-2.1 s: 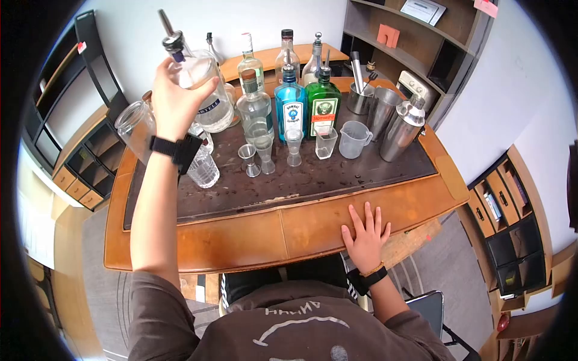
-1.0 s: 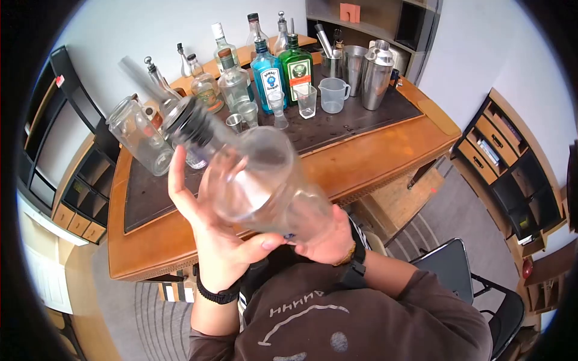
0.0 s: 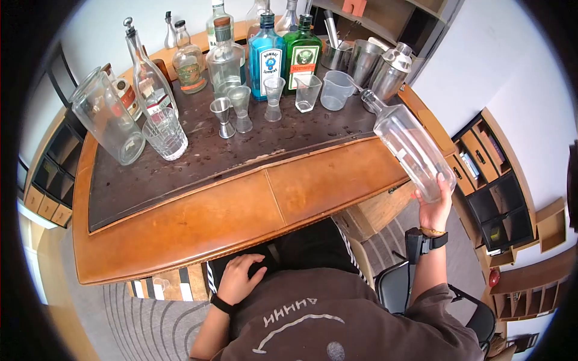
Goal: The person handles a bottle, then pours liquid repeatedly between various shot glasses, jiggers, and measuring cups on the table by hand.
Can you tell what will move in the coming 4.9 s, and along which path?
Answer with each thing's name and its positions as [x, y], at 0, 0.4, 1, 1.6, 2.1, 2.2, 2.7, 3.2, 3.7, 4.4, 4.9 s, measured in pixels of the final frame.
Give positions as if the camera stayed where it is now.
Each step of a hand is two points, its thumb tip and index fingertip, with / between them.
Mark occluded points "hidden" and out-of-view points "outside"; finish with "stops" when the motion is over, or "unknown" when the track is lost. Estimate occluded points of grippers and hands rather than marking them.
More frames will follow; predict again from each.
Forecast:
clear Martell bottle with pour spout: [411, 147] [414, 140] [419, 133] [421, 132] [408, 133] [402, 135] [399, 141] [402, 135] [405, 137] [381, 118] [387, 126]
right hand: [441, 176]/[443, 168] [442, 164]/[451, 158] [450, 155]/[463, 147] [452, 153]/[465, 145] [446, 160]/[450, 149] [443, 160]/[450, 146] [436, 164]/[449, 147] [445, 169]/[435, 160] [442, 167]/[431, 157] [423, 143]/[440, 123] [425, 159]/[438, 142]

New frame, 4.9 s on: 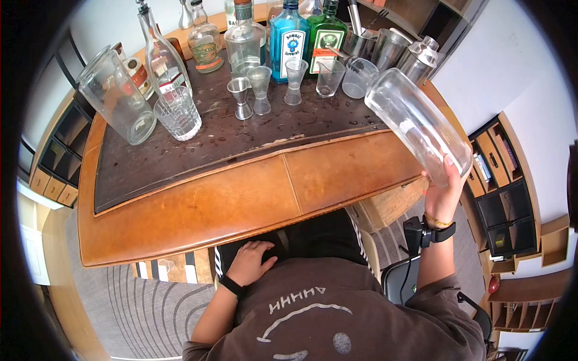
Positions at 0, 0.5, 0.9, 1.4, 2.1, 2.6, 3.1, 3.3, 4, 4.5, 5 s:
clear Martell bottle with pour spout: [412, 120] [428, 124] [431, 127] [433, 130] [434, 128] [432, 128] [436, 125] [437, 123] [446, 122] [449, 123] [450, 121]
left hand: [275, 258]/[270, 246] [275, 258]/[271, 246] [275, 258]/[271, 246] [314, 229]/[316, 206] [352, 176]/[347, 129] [286, 240]/[276, 191] [266, 247]/[256, 201] [265, 247]/[255, 203] [262, 254]/[252, 211] unknown
right hand: [448, 159]/[461, 143] [462, 171]/[449, 152] [459, 169]/[448, 155] [459, 173]/[446, 156] [459, 170]/[449, 156] [461, 161]/[460, 154] [466, 154]/[476, 144] [466, 151]/[480, 142] [476, 153]/[492, 144] [478, 154]/[495, 145] [480, 153]/[499, 143]

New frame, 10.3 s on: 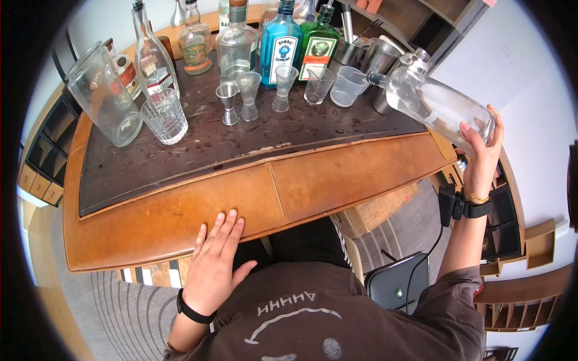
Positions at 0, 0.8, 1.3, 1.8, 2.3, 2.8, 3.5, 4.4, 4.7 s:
clear Martell bottle with pour spout: [432, 104] [432, 108] [432, 107] [425, 121] [408, 131] [400, 132] [309, 169] [326, 129] [213, 16]
right hand: [466, 124]/[488, 106] [467, 127]/[488, 109] [466, 127]/[488, 109] [454, 144]/[470, 135] [442, 160]/[445, 156] [433, 179]/[419, 163] [357, 197]/[302, 198] [278, 250]/[255, 275] [295, 278]/[311, 279]

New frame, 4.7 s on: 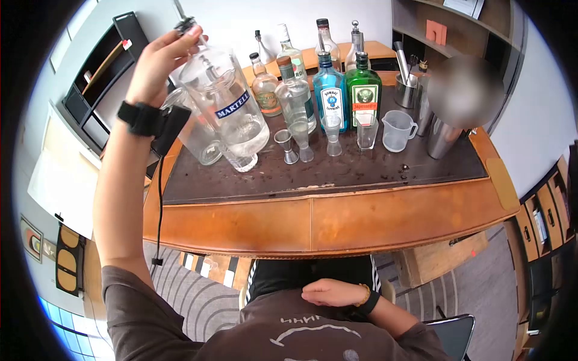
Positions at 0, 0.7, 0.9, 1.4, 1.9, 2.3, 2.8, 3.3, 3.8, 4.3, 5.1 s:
clear Martell bottle with pour spout: [228, 104] [253, 95] [257, 101] stops
clear plastic double jigger: [332, 134] [332, 134] [332, 134] [333, 131] [345, 112] [376, 99] [390, 103] [359, 108] [330, 128] [328, 134] [328, 134]
left hand: [195, 31]/[202, 36] [241, 52]/[236, 59] [248, 59]/[243, 66] [250, 64]/[245, 71] [211, 90]/[221, 84] [232, 169]/[239, 153] [249, 177]/[255, 160] [252, 188]/[258, 173] [253, 206]/[255, 190] [253, 209]/[257, 192] [242, 234]/[240, 216]
right hand: [301, 296]/[318, 303] [337, 247]/[327, 245] [341, 193]/[332, 173] [322, 164]/[326, 138] [322, 144]/[332, 108] [355, 117]/[369, 90] [380, 108]/[385, 89] [337, 137]/[343, 106] [321, 163]/[323, 139] [331, 158]/[334, 149] [358, 134]/[378, 131]

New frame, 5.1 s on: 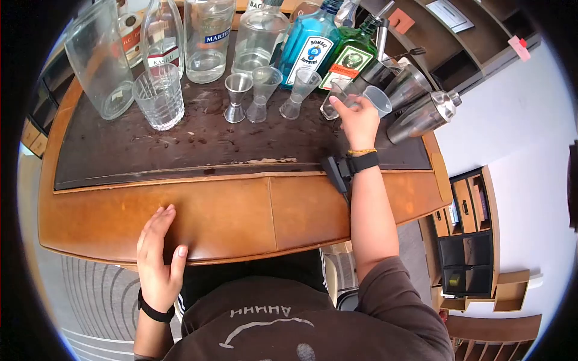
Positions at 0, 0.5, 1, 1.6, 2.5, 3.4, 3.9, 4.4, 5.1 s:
square clear measuring shot glass: [337, 100] [382, 92] [416, 97] [404, 95] [399, 99] [384, 103] [333, 100] stops
left hand: [180, 244]/[171, 213] [183, 231]/[174, 204] [182, 228]/[171, 202] [181, 232]/[167, 206] [179, 239]/[167, 212] [181, 233]/[169, 209] stops
right hand: [331, 100]/[349, 102] [380, 91]/[393, 91] [401, 97]/[430, 90] [394, 105]/[413, 86] [393, 110]/[400, 85] [380, 91]/[399, 97] [327, 99]/[349, 96] [329, 97]/[369, 81] [248, 110]/[260, 97]

